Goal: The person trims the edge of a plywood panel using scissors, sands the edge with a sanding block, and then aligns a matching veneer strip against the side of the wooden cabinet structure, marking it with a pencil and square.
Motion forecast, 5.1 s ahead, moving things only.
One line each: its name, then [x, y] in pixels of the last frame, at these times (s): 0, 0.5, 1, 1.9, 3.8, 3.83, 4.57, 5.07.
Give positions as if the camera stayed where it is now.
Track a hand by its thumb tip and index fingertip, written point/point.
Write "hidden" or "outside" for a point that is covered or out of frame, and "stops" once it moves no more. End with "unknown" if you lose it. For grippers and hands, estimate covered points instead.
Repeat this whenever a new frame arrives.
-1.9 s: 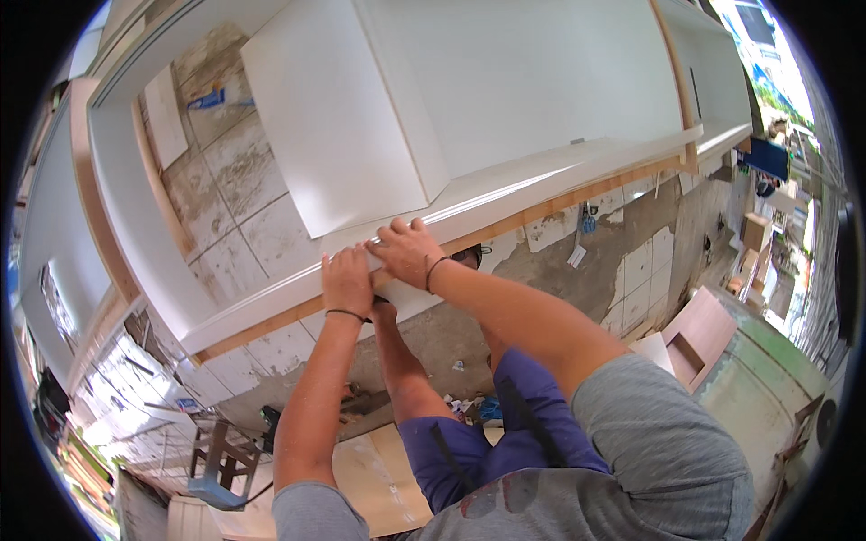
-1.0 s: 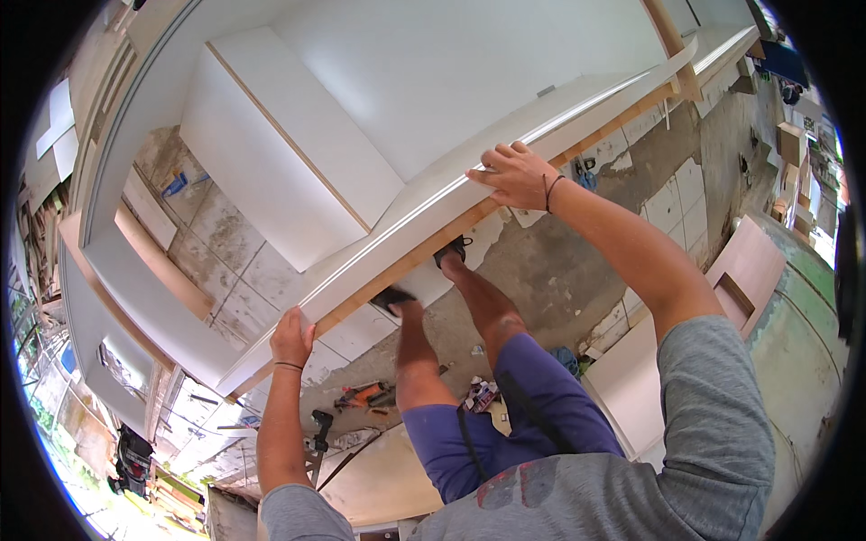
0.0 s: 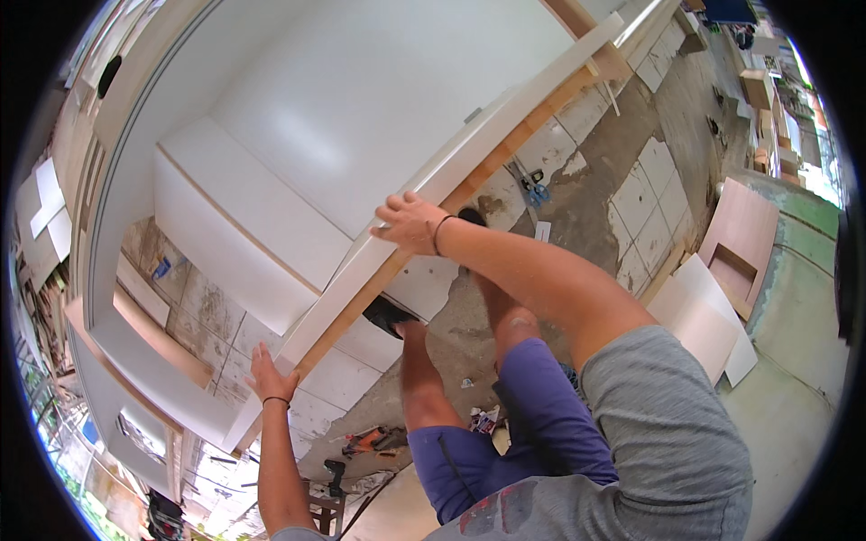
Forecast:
long pale veneer strip: [386, 239] [407, 206] [426, 183] [434, 179] [499, 86] [501, 84] [463, 108] [461, 110]
left hand: [296, 370]/[264, 345] [349, 293]/[328, 274] [349, 298]/[328, 277] [346, 299]/[326, 278] [469, 155]/[440, 135] [469, 150]/[440, 130] [464, 147]/[429, 131] [464, 146]/[429, 129]
right hand: [395, 239]/[374, 232] [359, 267]/[355, 259] [509, 134]/[482, 122] [509, 124]/[485, 115] [495, 124]/[478, 116] [497, 118]/[479, 109] [602, 51]/[589, 29] unknown

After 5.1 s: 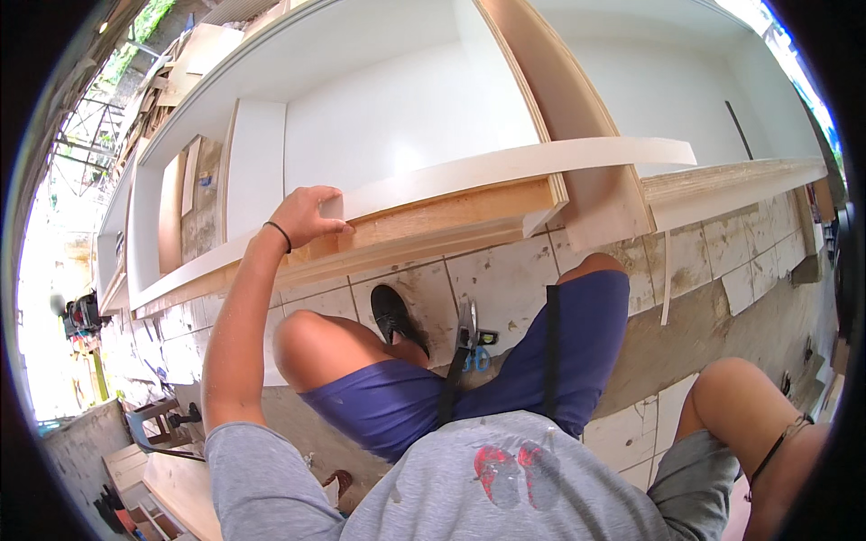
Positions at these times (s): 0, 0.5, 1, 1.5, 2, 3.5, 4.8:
long pale veneer strip: [379, 195] [364, 197] [407, 187] [404, 185] [406, 187] [415, 183] [379, 188]
dark green pencil: hidden hidden [575, 187] [632, 167] [615, 189] [606, 164] hidden
left hand: [345, 228]/[334, 197] [346, 223]/[336, 193] [369, 215]/[349, 158] [536, 177]/[517, 147] [535, 175]/[519, 150] [533, 176]/[519, 152] [541, 173]/[522, 147]

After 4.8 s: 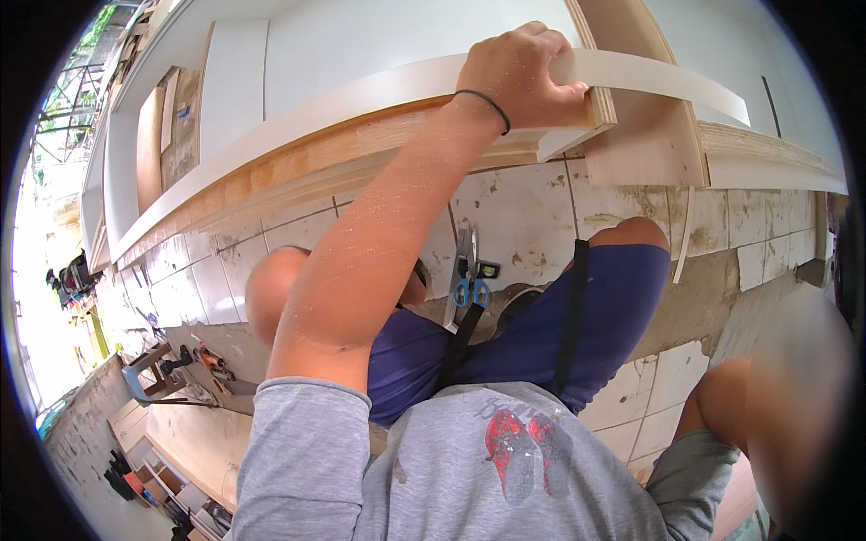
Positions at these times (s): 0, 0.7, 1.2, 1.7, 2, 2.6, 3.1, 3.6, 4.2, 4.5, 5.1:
long pale veneer strip: [365, 93] [386, 90] [388, 92] [389, 57] [376, 49] [369, 64] [351, 85] [363, 84] [313, 92] [395, 82] [407, 81]
blue-handled scissors: [471, 280] [471, 280] [471, 280] [476, 261] [519, 231] [533, 249] stops
metal combination square: [471, 269] [471, 269] [471, 269] [471, 269] [471, 269] [469, 254] [685, 239] [829, 272] [764, 156] hidden hidden
left hand: [579, 88]/[555, 54] [579, 89]/[559, 57] [593, 95]/[574, 50] [589, 57]/[576, 9] [593, 61]/[583, 10] [598, 75]/[585, 11] [576, 65]/[571, 45] [602, 100]/[585, 61] [600, 53]/[585, 44] [627, 63]/[612, 39] [634, 72]/[632, 59]

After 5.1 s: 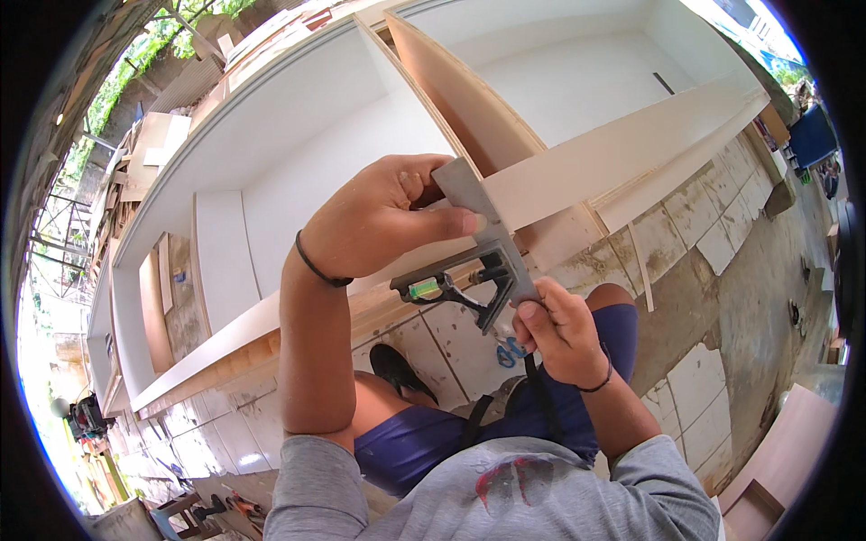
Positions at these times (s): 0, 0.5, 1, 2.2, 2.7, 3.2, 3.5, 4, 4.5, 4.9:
long pale veneer strip: [359, 281] [361, 288] [361, 289] [343, 292] [344, 299] [337, 298] [337, 301] [337, 303] [338, 293] [337, 294]
left hand: [476, 223]/[479, 208] [479, 226]/[483, 213] [483, 231]/[482, 216] [469, 239]/[484, 236] [479, 215]/[477, 243] [483, 215]/[485, 240] [474, 223]/[478, 235] [472, 222]/[490, 213] stops

